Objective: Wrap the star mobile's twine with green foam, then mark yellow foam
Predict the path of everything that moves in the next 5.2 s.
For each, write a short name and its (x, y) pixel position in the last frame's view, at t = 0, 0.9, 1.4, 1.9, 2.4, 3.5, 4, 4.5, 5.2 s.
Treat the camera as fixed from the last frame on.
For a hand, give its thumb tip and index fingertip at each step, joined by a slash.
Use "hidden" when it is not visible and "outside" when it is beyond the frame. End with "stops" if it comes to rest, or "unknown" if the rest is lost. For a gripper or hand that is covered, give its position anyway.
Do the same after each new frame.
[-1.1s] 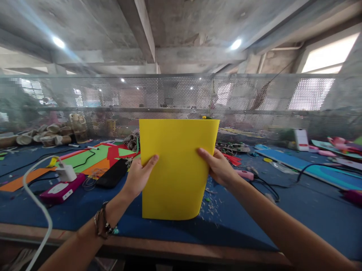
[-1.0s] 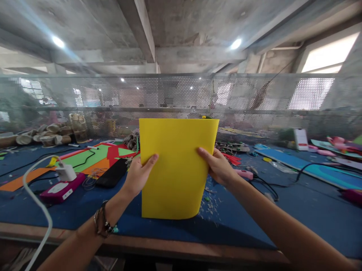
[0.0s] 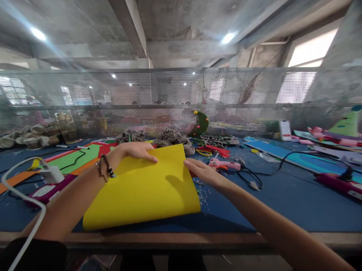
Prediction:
large yellow foam sheet: (148, 188) (169, 212) (178, 220) (173, 214) (165, 208) (165, 211) (168, 216) (169, 213) (165, 213)
left hand: (157, 162)/(154, 166) (153, 182)/(149, 181) (122, 166)/(116, 158) (136, 167)/(138, 160) (155, 184)/(154, 185) (161, 181)/(152, 191) (163, 183)/(154, 195) (158, 183)/(147, 192) (151, 182)/(141, 193)
right hand: (183, 161)/(176, 167) (192, 170)/(189, 178) (207, 187)/(203, 189) (199, 182)/(197, 184) unknown

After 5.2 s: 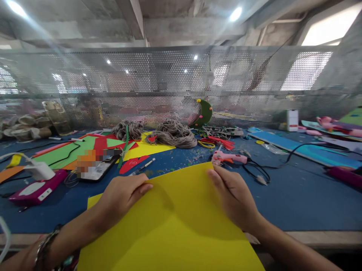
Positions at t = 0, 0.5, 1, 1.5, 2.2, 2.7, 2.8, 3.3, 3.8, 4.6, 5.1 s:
large yellow foam sheet: (167, 222) (166, 218) (155, 193) (157, 189) (158, 184) stops
left hand: (150, 183)/(139, 195) (156, 175)/(147, 185) (156, 164)/(153, 168) (157, 163)/(153, 165) (160, 161)/(156, 163) (161, 161)/(156, 163) (160, 161)/(156, 163) (164, 184)/(170, 171) (154, 208)/(167, 202) (119, 225)/(142, 217) (78, 235)/(111, 224)
right hand: (207, 169)/(217, 187) (208, 170)/(213, 184) (194, 208)/(186, 186) (171, 217)/(168, 190) (171, 246)/(162, 196) (179, 229)/(160, 201) (179, 227)/(160, 201) (172, 246)/(160, 200) (171, 250)/(161, 200) (169, 248)/(159, 201) (170, 251)/(160, 203)

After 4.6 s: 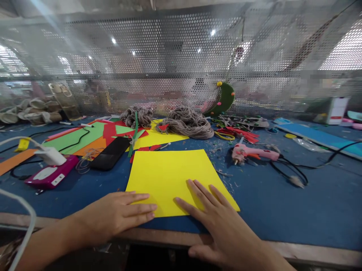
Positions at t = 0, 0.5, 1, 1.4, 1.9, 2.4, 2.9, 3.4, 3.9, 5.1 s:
large yellow foam sheet: (175, 178) (175, 180) (177, 175) (190, 173) (191, 179) (191, 175) (154, 173) (178, 165) (191, 171) (174, 166)
left hand: (133, 221)/(159, 218) (91, 228)/(125, 221) (167, 213)/(165, 199) (179, 189)/(168, 190) (164, 188)/(155, 185) unknown
right hand: (191, 256)/(177, 201) (193, 262)/(178, 203) (195, 206)/(188, 201) (193, 192)/(197, 192) (230, 185)/(237, 195) (252, 180)/(254, 187) (243, 154)/(259, 168) (293, 128)/(276, 147) (330, 107)/(334, 143) (226, 146)/(218, 158)

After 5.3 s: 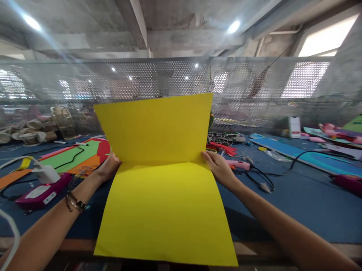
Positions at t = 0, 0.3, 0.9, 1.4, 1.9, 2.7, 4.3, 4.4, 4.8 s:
large yellow foam sheet: (161, 166) (161, 162) (152, 186) (160, 210) (159, 175) (158, 178) (170, 136) (161, 136) (173, 153)
left hand: (133, 155)/(136, 154) (131, 154)/(133, 148) (108, 142)/(114, 130) (116, 222)/(128, 211) (125, 192)/(117, 173) unknown
right hand: (201, 153)/(200, 161) (198, 146)/(195, 150) (196, 150)/(188, 138) (202, 212)/(192, 206) (192, 189)/(195, 176) (175, 215)/(163, 201) (208, 133)/(209, 137) (204, 133)/(206, 138) (183, 147)/(192, 159)

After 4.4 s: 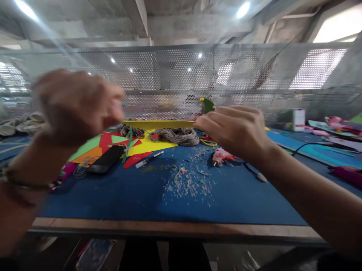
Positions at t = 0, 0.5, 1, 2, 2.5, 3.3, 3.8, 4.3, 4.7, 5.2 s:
large yellow foam sheet: (161, 124) (173, 140) (166, 141) (156, 157) (166, 148) (176, 152) (147, 148) (174, 133) (172, 145) (177, 147)
right hand: (204, 120)/(206, 126) (182, 134)/(191, 147) (225, 139)/(224, 144) (182, 146)/(191, 157) (195, 138)/(201, 150) (211, 144)/(210, 149) (193, 124)/(199, 130) unknown

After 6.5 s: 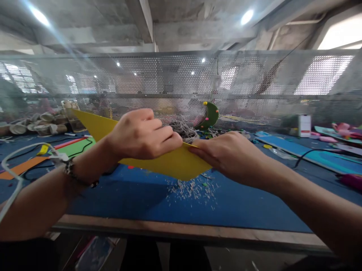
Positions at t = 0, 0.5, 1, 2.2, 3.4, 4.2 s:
large yellow foam sheet: (164, 160) (180, 144) (177, 169) (164, 135) (166, 173) (164, 177)
left hand: (175, 137)/(162, 140) (108, 109)/(106, 115) unknown
right hand: (191, 149)/(197, 156) (231, 139)/(241, 153) (209, 141)/(205, 146) (207, 118)/(201, 115) (205, 186)/(211, 163) (197, 208)/(185, 197)

